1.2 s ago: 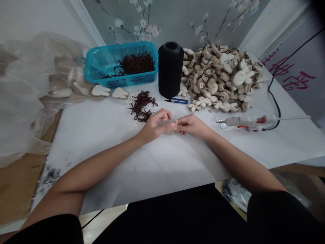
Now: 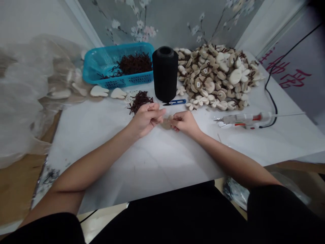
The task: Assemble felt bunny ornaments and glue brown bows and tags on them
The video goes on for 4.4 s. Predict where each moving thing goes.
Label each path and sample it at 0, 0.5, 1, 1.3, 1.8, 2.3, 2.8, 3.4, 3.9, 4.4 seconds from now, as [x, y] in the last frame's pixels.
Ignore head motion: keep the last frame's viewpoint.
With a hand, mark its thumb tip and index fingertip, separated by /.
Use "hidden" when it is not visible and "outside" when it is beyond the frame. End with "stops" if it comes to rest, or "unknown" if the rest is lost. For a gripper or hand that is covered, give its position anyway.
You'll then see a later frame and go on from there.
tan and cream felt bunny: [168, 123] [168, 115] [166, 115] [166, 120] [172, 124] [173, 125] [173, 127] [176, 131] [171, 128] [175, 129]
left hand: [169, 112]/[152, 114] [168, 117]/[162, 124] [165, 116]/[156, 125] [169, 123]/[157, 129] [165, 126]/[172, 122] [170, 129]/[174, 125] [169, 129]/[172, 127] [169, 135]/[171, 137] stops
right hand: [169, 121]/[172, 126] [171, 121]/[170, 118] [173, 121]/[171, 122] [176, 118]/[173, 120] [176, 120]/[176, 122] [177, 122]/[176, 124] [179, 124]/[178, 127] [177, 126]/[177, 128] [179, 130]/[177, 130] [177, 127]/[176, 129]

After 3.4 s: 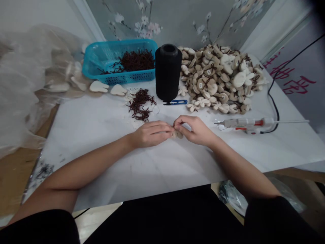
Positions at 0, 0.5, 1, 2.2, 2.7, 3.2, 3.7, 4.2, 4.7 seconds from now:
tan and cream felt bunny: [176, 133] [171, 130] [174, 131] [86, 125] stops
tan and cream felt bunny: [99, 87] [99, 87] [99, 87] [88, 90] [97, 92] [145, 152] [146, 150] [142, 151] [142, 150]
left hand: [168, 136]/[170, 138] [167, 134]/[169, 136] [166, 136]/[169, 138] [93, 99]/[95, 92] [101, 97]/[102, 91] [151, 142]/[152, 139] [149, 155]/[153, 151] [142, 157]/[146, 151] [137, 155]/[137, 158]
right hand: [177, 127]/[176, 129] [178, 132]/[177, 132] [176, 129]/[176, 130] [172, 127]/[169, 132] [171, 130]/[169, 126] [161, 154]/[154, 151] [155, 154]/[151, 152] [153, 150]/[153, 153] [154, 149]/[154, 153]

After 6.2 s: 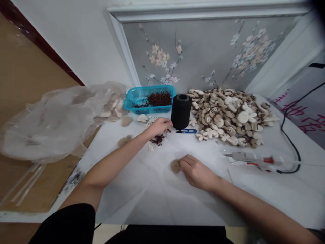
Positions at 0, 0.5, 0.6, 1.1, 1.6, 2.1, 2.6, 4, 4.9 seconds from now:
tan and cream felt bunny: [176, 166] [175, 165] [175, 165] [175, 164] [176, 165] [176, 150] [165, 155] [167, 147] [163, 153]
left hand: [173, 122]/[172, 125] [181, 107]/[179, 116] [184, 124]/[181, 130] [180, 130]/[175, 132] [179, 139]/[174, 139] [164, 166]/[167, 164] [164, 161]/[164, 162] [166, 154]/[167, 159] [164, 150]/[164, 156]
right hand: [185, 169]/[181, 172] [187, 171]/[181, 172] [187, 170]/[180, 171] [187, 169]/[180, 171] [188, 169]/[181, 172] [183, 154]/[182, 158] [175, 158]/[171, 161] [171, 150]/[175, 151] [169, 155]/[171, 156]

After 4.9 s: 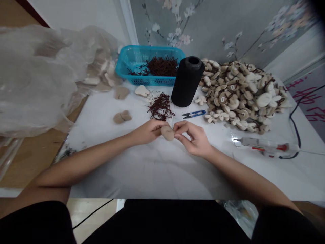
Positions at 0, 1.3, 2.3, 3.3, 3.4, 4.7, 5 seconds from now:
tan and cream felt bunny: [168, 133] [177, 133] [176, 131] [175, 132] [176, 132] [174, 123] [175, 124]
left hand: [169, 129]/[167, 136] [176, 126]/[169, 131] [182, 114]/[172, 124] [193, 104]/[185, 102] [192, 105]/[184, 103] [174, 124]/[170, 122] [176, 126]/[172, 123]
right hand: [177, 136]/[178, 137] [181, 136]/[181, 138] [179, 129]/[184, 132] [179, 129]/[183, 133] [179, 130]/[183, 133] [186, 135]/[182, 134] [181, 134]/[180, 131]

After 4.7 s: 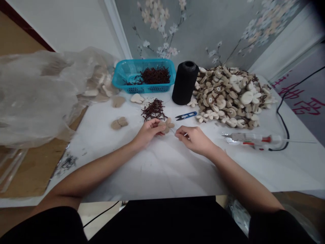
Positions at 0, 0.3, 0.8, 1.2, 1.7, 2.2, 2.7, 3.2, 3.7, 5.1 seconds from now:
tan and cream felt bunny: [167, 126] [168, 127] [168, 130] [174, 138] [180, 143] [178, 145] [178, 144] [179, 147] [180, 148] [171, 137]
left hand: [167, 127]/[164, 125] [168, 128]/[165, 126] [170, 131]/[166, 129] [175, 142]/[173, 140] [173, 147]/[177, 145] [170, 150]/[175, 152] [169, 152]/[172, 152] [169, 154]/[169, 159] [171, 158]/[173, 161] [174, 135]/[171, 132]
right hand: [178, 135]/[175, 135] [174, 135]/[174, 133] [177, 135]/[173, 136] [182, 130]/[177, 133] [182, 131]/[181, 135] [181, 133]/[181, 137] [177, 133]/[179, 137] [177, 136]/[179, 139] [175, 136]/[178, 139] [178, 140]/[176, 143]

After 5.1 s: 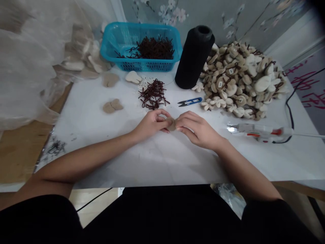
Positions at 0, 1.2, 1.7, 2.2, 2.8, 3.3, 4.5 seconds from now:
tan and cream felt bunny: [172, 125] [177, 134] [181, 133] [180, 130] [179, 129] [181, 135] [177, 143]
left hand: [175, 122]/[171, 119] [169, 142]/[174, 143] [171, 136]/[174, 137] [172, 134]/[177, 135] [173, 131]/[177, 121] [171, 136]/[176, 136] [169, 142]/[172, 145]
right hand: [180, 129]/[177, 132] [178, 126]/[179, 129] [181, 126]/[181, 129] [181, 126]/[180, 128] [180, 123]/[180, 126] [178, 127]/[178, 129] [176, 135]/[176, 136]

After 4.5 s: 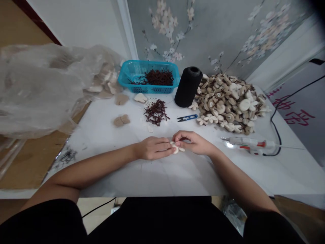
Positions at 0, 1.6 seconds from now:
tan and cream felt bunny: [177, 147] [121, 135]
tan and cream felt bunny: [121, 100] [169, 148]
left hand: [170, 151]/[173, 154] [167, 141]/[169, 145]
right hand: [177, 144]/[177, 146] [182, 190]/[170, 187]

